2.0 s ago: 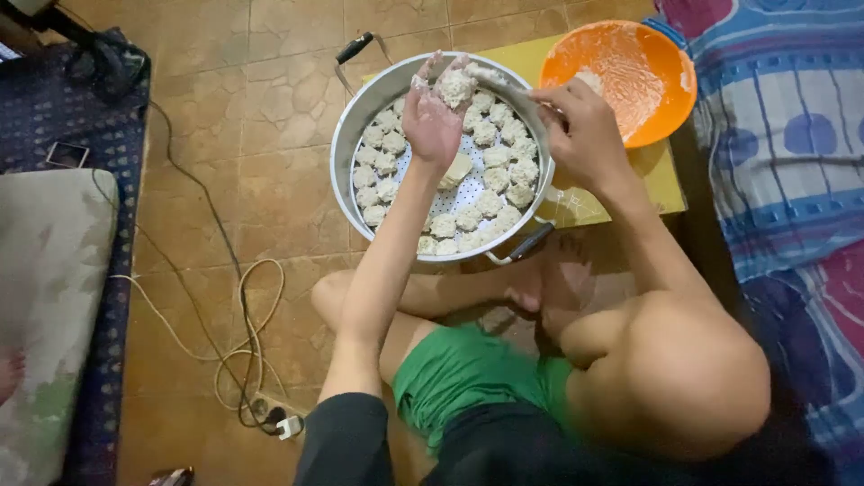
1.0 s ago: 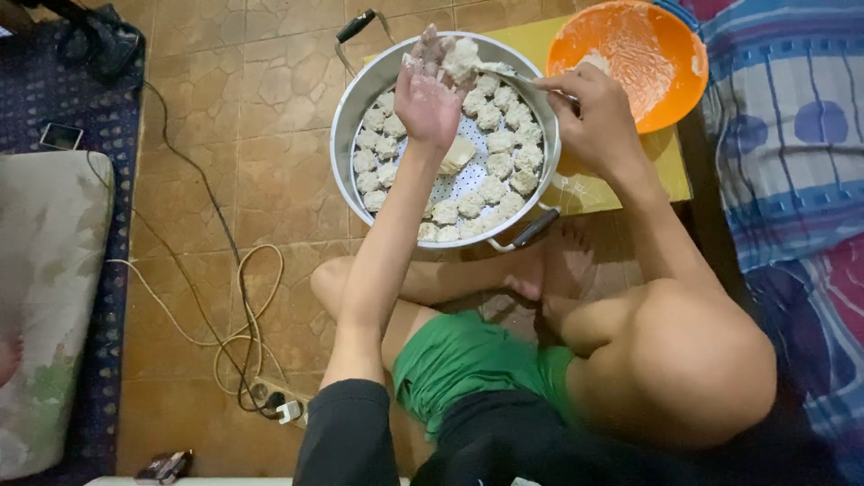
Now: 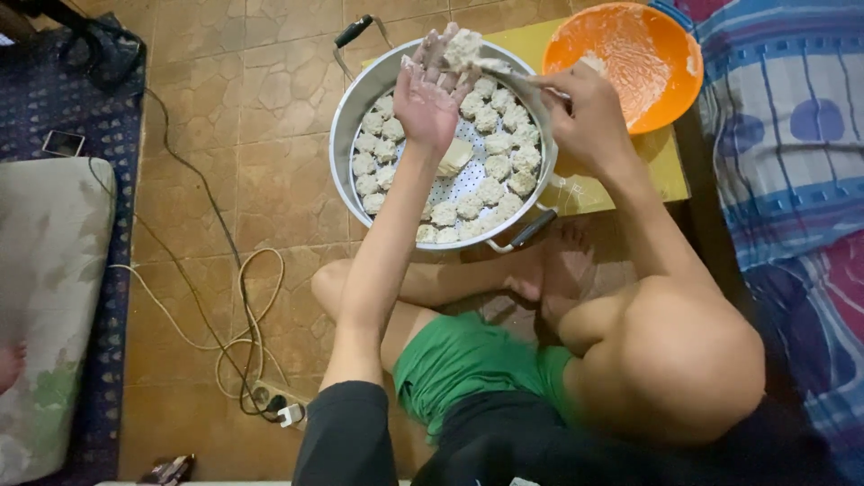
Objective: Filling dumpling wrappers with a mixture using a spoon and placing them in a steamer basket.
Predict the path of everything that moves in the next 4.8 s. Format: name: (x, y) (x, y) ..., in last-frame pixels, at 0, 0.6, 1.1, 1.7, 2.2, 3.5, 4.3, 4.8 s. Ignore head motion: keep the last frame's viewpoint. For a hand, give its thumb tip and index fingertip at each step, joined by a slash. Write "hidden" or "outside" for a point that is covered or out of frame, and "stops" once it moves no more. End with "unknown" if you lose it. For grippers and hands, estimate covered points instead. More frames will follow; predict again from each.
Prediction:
metal spoon: (516, 76) (519, 77) (508, 84) hidden hidden (508, 96) stops
filled dumpling: (462, 50) (456, 68) (463, 73) (406, 135) (418, 132) (421, 137) stops
left hand: (409, 64)/(431, 33) (409, 61)/(447, 37) (409, 57)/(459, 40) (410, 148)/(410, 119) (418, 148)/(421, 116) (416, 145)/(432, 117) (415, 148)/(422, 129) (409, 145)/(417, 135)
right hand: (532, 93)/(526, 82) (546, 95)/(536, 83) (526, 95)/(514, 90) (534, 108)/(520, 97) (528, 113)/(516, 100) (524, 115)/(515, 102) stops

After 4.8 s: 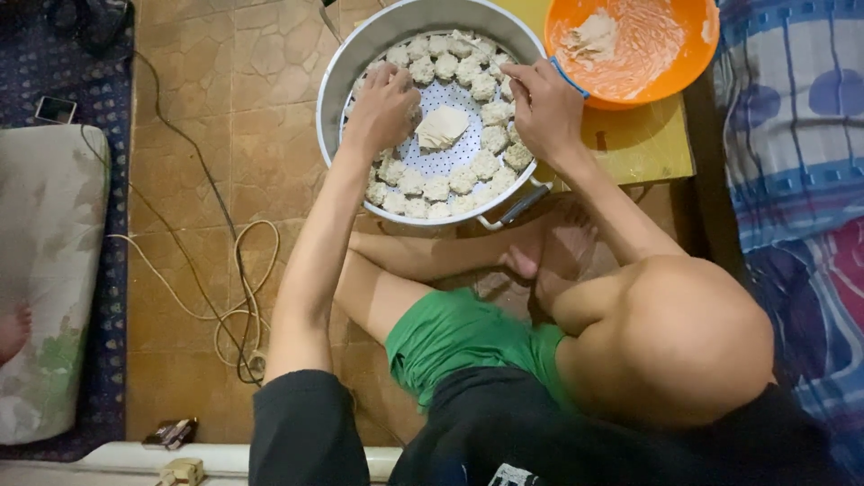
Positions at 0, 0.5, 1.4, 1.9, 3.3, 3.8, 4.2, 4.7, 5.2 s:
metal spoon: (494, 61) (494, 58) hidden hidden hidden hidden hidden (638, 4) (609, 54)
filled dumpling: (411, 110) (411, 111) hidden hidden hidden hidden hidden (390, 112) (390, 112)
square dumpling wrapper: (441, 127) (441, 127) (441, 127) (453, 129) (473, 132) (472, 145) (458, 119) (418, 105) (448, 69)
left hand: (401, 114)/(409, 103) (402, 121)/(419, 100) (444, 131)/(443, 122) (444, 132)/(455, 122) (468, 133)/(469, 131) (466, 149)/(467, 143) (453, 115)/(460, 105) (409, 86)/(414, 80) (432, 54)/(458, 50)

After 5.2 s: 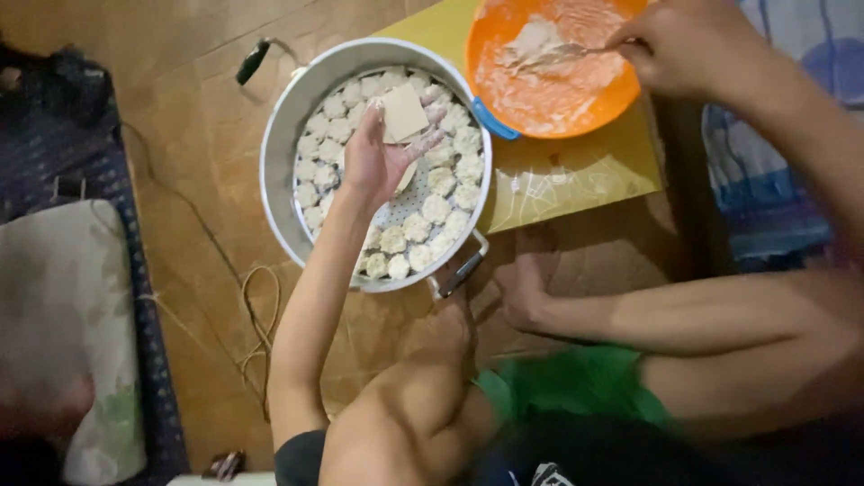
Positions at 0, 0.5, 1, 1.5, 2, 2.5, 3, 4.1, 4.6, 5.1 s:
metal spoon: (581, 53) (651, 45) (665, 30) (656, 37) (656, 45) (643, 55) (633, 77) (642, 77) stops
square dumpling wrapper: (401, 112) (410, 146) (425, 162) (425, 160) (427, 161) (430, 159) (424, 157) (414, 132) (419, 140) (413, 142)
left hand: (377, 107)/(408, 89) (401, 121)/(402, 102) (424, 184)/(414, 175) (422, 185)/(419, 172) (423, 181)/(416, 171) (416, 175)/(412, 165) (407, 168)/(415, 150) (392, 127)/(387, 95) (399, 137)/(392, 104) (397, 135)/(393, 105)
right hand: (630, 51)/(620, 42) (719, 59)/(711, 41) (733, 41)/(717, 23) (718, 46)/(697, 34) (707, 52)/(697, 39) (701, 60)/(685, 50) (678, 71)/(677, 51) (685, 317)/(617, 277) (539, 277)/(545, 291) (551, 243)/(510, 254)

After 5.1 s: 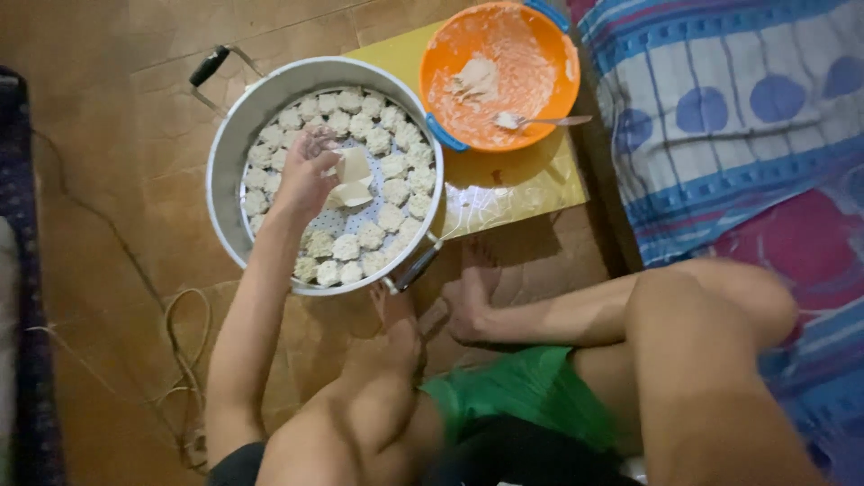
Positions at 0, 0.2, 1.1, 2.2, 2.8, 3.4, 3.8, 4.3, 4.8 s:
metal spoon: (540, 120) (540, 120) (540, 120) (540, 120) (540, 120) (524, 108) (510, 76) (510, 89) (515, 89)
square dumpling wrapper: (352, 165) (354, 165) (360, 165) (362, 165) (348, 141) (351, 109) (350, 127) (355, 127) (360, 127)
left hand: (337, 157)/(333, 130) (337, 157)/(334, 131) (338, 159)/(333, 130) (347, 158)/(345, 126) (331, 142)/(337, 118) (332, 112)/(335, 72) (330, 114)/(348, 97) (354, 134)/(341, 88) (344, 124)/(344, 91)
right hand: (479, 263)/(444, 275) (483, 259)/(452, 268) (674, 298)/(641, 283) unknown

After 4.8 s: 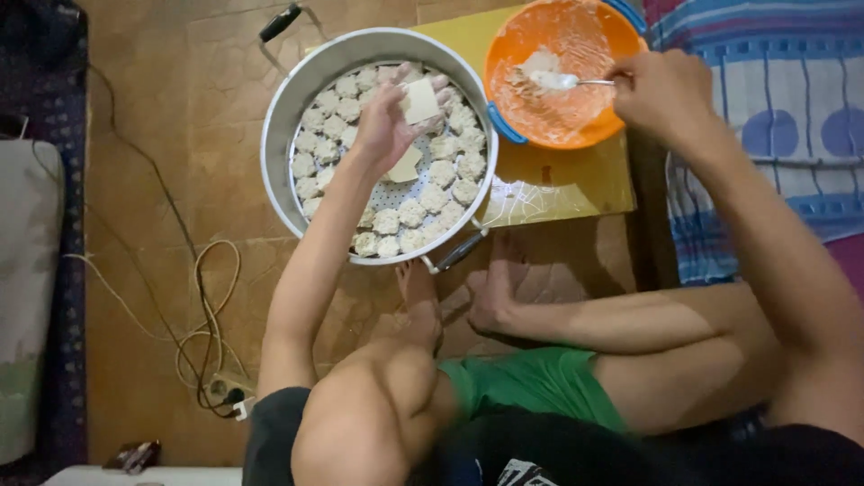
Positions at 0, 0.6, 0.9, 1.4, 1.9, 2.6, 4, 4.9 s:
metal spoon: (581, 82) (475, 98) (479, 102) (475, 96) (468, 102) (473, 95) (565, 38) (559, 89)
left hand: (406, 94)/(407, 61) (397, 79)/(429, 62) (411, 99)/(420, 58) (410, 89)/(416, 57) (408, 90)/(415, 60) (412, 94)/(418, 62) (411, 90)/(419, 68) (411, 96)/(425, 78)
right hand: (625, 83)/(618, 73) (523, 117)/(495, 98) (529, 122)/(496, 99) (517, 107)/(492, 96) (514, 112)/(486, 98) (516, 108)/(491, 95) (617, 65)/(606, 48) (590, 107)/(579, 86)

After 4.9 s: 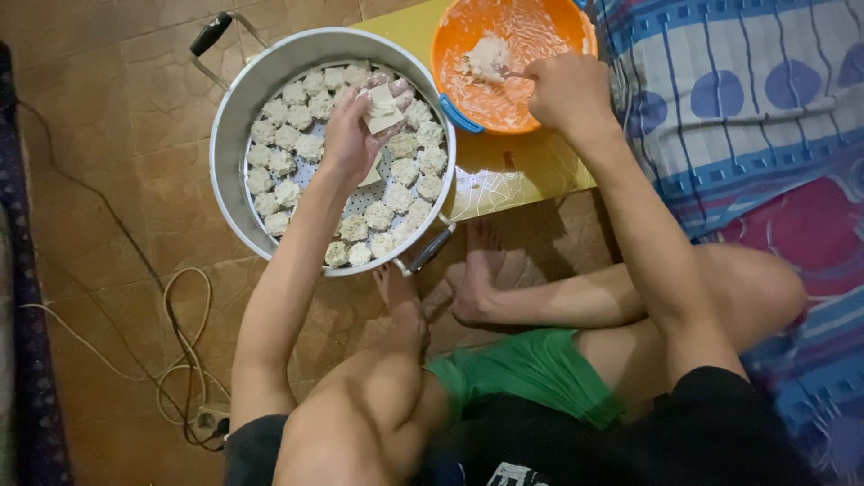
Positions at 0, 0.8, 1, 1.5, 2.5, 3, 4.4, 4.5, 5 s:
metal spoon: (516, 74) (499, 54) (428, 69) (423, 96) stops
square dumpling wrapper: (382, 108) (380, 105) (380, 104) (373, 96) stops
left hand: (366, 100)/(378, 79) (363, 99)/(373, 69) (363, 98)/(372, 69) (352, 87)/(369, 59) (359, 92)/(362, 56) (360, 96)/(364, 57) (354, 90)/(363, 58) stops
right hand: (547, 89)/(534, 70) (551, 62)/(539, 45) (497, 81)/(472, 74) (469, 110)/(442, 101) (468, 107)/(444, 103) (472, 106)/(441, 96) (467, 112)/(436, 105) stops

